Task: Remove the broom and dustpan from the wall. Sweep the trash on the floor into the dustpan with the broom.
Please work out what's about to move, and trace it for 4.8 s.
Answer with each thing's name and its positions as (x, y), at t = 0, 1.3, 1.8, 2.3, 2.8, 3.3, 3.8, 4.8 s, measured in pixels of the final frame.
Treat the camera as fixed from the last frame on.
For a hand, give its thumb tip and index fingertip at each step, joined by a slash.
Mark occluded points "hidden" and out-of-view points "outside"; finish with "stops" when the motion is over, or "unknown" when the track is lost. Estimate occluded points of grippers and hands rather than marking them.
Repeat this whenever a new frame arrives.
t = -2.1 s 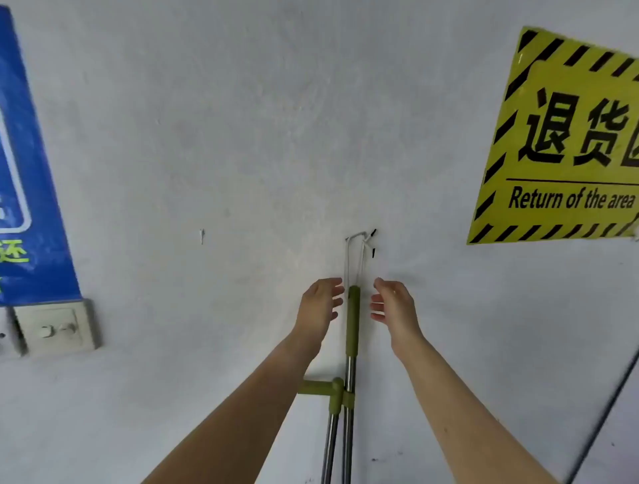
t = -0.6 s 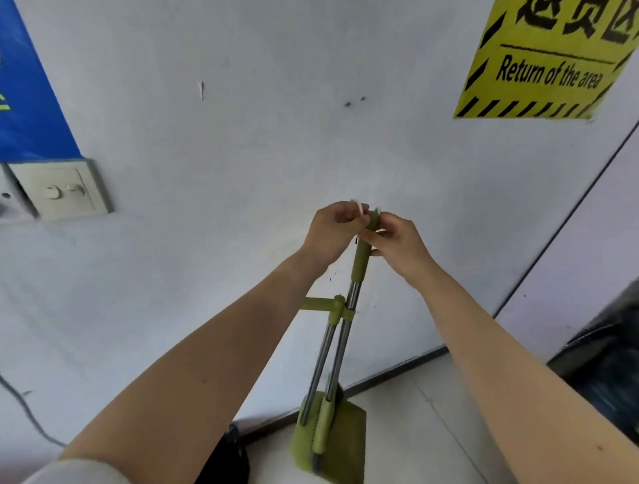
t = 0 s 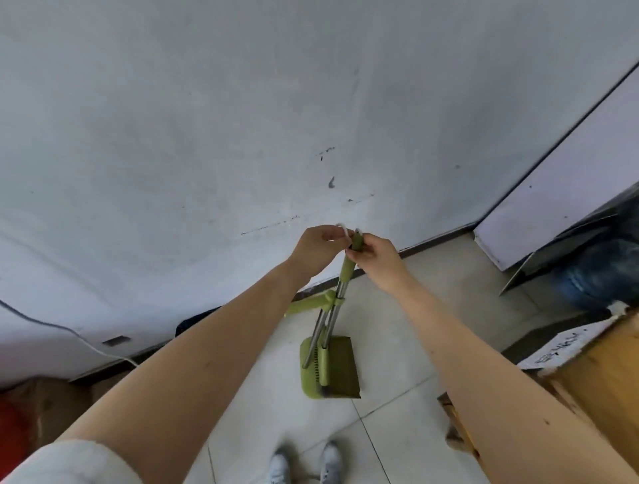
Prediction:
green broom with metal handle: (334, 309) (336, 328) (358, 329) (390, 374) outside outside outside hidden
green long-handled dustpan: (321, 359) (330, 362) (329, 364) (346, 390) (383, 482) outside outside hidden
left hand: (349, 241)/(354, 236) (324, 321)/(319, 317) (319, 331)/(311, 322) (370, 366)/(362, 360) (458, 476)/(422, 458) outside outside unknown
right hand: (348, 254)/(346, 249) (333, 297)/(328, 298) (376, 298)/(378, 301) (424, 346)/(421, 367) outside outside unknown

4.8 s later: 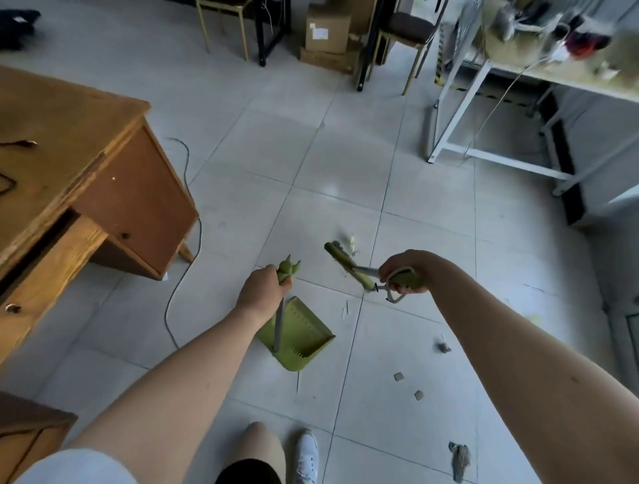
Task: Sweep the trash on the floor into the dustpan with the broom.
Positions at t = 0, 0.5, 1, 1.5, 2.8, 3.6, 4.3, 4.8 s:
green broom with metal handle: (365, 272) (367, 210) (372, 193) (366, 216) (342, 291) (303, 396) (294, 448) (352, 306)
green long-handled dustpan: (293, 331) (311, 226) (317, 201) (324, 197) (251, 277) (247, 451) outside (298, 353)
left hand: (289, 276)/(279, 285) (315, 191)/(304, 200) (313, 178)/(303, 185) (319, 173)/(310, 177) (239, 219)/(226, 226) (190, 369)/(170, 379) (183, 431)/(162, 441) (261, 321)/(247, 324)
right hand: (384, 281)/(387, 281) (377, 214)/(379, 216) (371, 204)/(379, 207) (374, 236)/(373, 238) (357, 308)/(361, 313) (328, 396)/(329, 401) (334, 431)/(340, 435) (379, 298)/(380, 296)

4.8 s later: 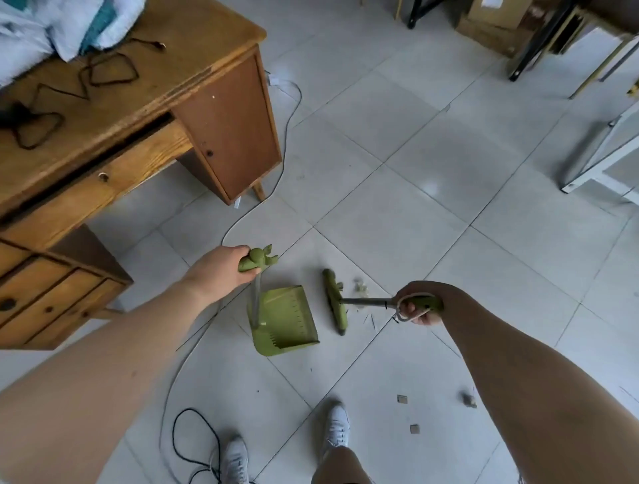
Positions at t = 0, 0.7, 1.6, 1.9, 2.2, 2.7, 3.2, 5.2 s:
green broom with metal handle: (363, 301) (457, 299) outside outside outside outside outside outside
green long-handled dustpan: (280, 317) (359, 289) (468, 319) (597, 363) outside outside outside (440, 433)
left hand: (258, 269)/(245, 266) (363, 249)/(352, 242) (550, 246)/(519, 232) outside/(632, 259) outside outside outside (498, 400)/(505, 384)
right hand: (396, 307)/(398, 306) (486, 308)/(491, 306) outside outside outside outside outside outside

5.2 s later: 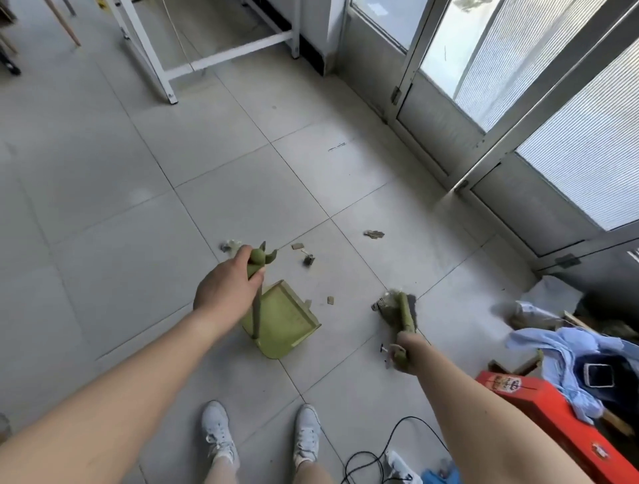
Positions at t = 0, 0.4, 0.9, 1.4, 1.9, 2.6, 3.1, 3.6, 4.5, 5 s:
green broom with metal handle: (405, 319) (338, 312) (242, 282) (221, 251) (341, 223) (396, 200) (317, 212) (233, 224) (345, 145) (287, 178)
green long-handled dustpan: (279, 319) (244, 341) (161, 336) (113, 318) (213, 277) (303, 264) (257, 271) (155, 293) (251, 210) (258, 237)
left hand: (261, 264)/(254, 252) (224, 285)/(215, 274) (145, 281)/(138, 275) (103, 250)/(98, 246) (192, 213)/(183, 208) (265, 203)/(250, 200) (224, 220)/(211, 214) (129, 237)/(121, 236) (207, 178)/(198, 178) (207, 210)/(200, 213)
right hand: (400, 343)/(397, 347) (332, 304)/(327, 311) (245, 249)/(240, 254) (240, 219)/(233, 214) (367, 188)/(363, 188) (407, 183)/(403, 186) (326, 191)/(322, 188) (249, 193)/(244, 189) (352, 146)/(342, 143) (275, 172)/(273, 164)

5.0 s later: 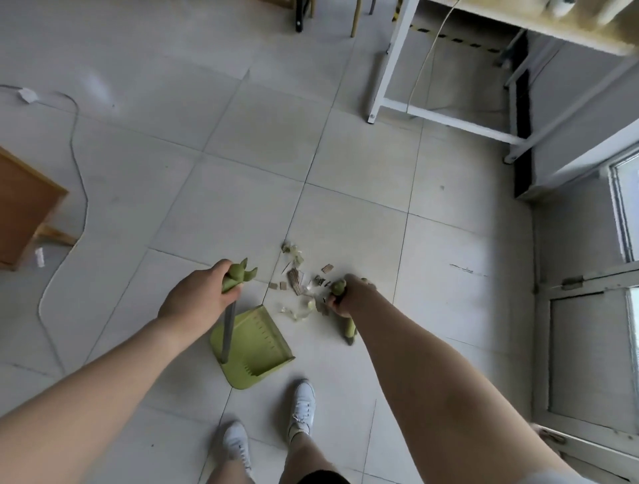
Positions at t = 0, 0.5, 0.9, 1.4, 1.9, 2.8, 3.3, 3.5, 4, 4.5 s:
green broom with metal handle: (343, 304) (270, 274) (236, 255) (272, 258) (253, 219) (241, 228) (138, 279) (136, 295) (152, 249) (142, 216)
green long-handled dustpan: (250, 345) (189, 326) (142, 300) (131, 287) (163, 273) (161, 299) (66, 363) (25, 389) (19, 379) (80, 331)
left hand: (239, 282)/(231, 279) (179, 270)/(173, 264) (139, 244)/(132, 242) (129, 236)/(123, 232) (147, 235)/(139, 232) (133, 247)/(123, 246) (30, 309)/(14, 309) (2, 329)/outside outside (53, 278)/(45, 275)
right hand: (342, 286)/(341, 283) (270, 241)/(268, 242) (257, 229)/(243, 222) (290, 240)/(281, 236) (256, 226)/(250, 227) (254, 230)/(246, 230) (173, 262)/(163, 264) (172, 277)/(163, 276) (180, 232)/(168, 234) (182, 202)/(174, 201)

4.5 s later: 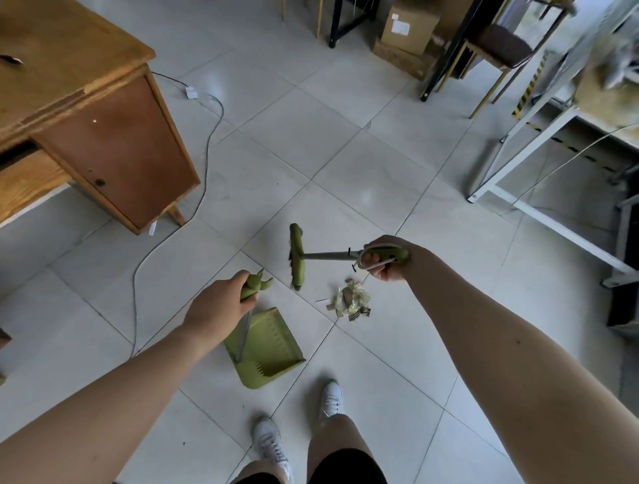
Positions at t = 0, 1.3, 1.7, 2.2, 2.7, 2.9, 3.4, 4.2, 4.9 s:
green broom with metal handle: (329, 256) (402, 239) (423, 260) (383, 292) (378, 292) (377, 296) (348, 327) (351, 375) (308, 352)
green long-handled dustpan: (263, 346) (352, 293) (360, 287) (325, 296) (310, 302) (311, 307) (310, 321) (284, 396) (270, 368)
scraps of cardboard and paper trash: (350, 300) (350, 300) (350, 300) (350, 300) (350, 300) (350, 300) (323, 312) (290, 392) (273, 363)
left hand: (256, 291)/(249, 285) (362, 245)/(354, 238) (368, 255)/(360, 248) (336, 268)/(334, 257) (320, 282)/(319, 268) (320, 285)/(318, 273) (318, 295)/(314, 285) (280, 359)/(275, 345) (257, 351)/(253, 334)
right hand: (366, 256)/(365, 255) (444, 244)/(445, 245) (430, 276)/(432, 275) (399, 314)/(397, 311) (390, 312)/(385, 311) (388, 319)/(381, 319) (355, 350)/(351, 349) (377, 384)/(374, 394) (326, 368)/(321, 375)

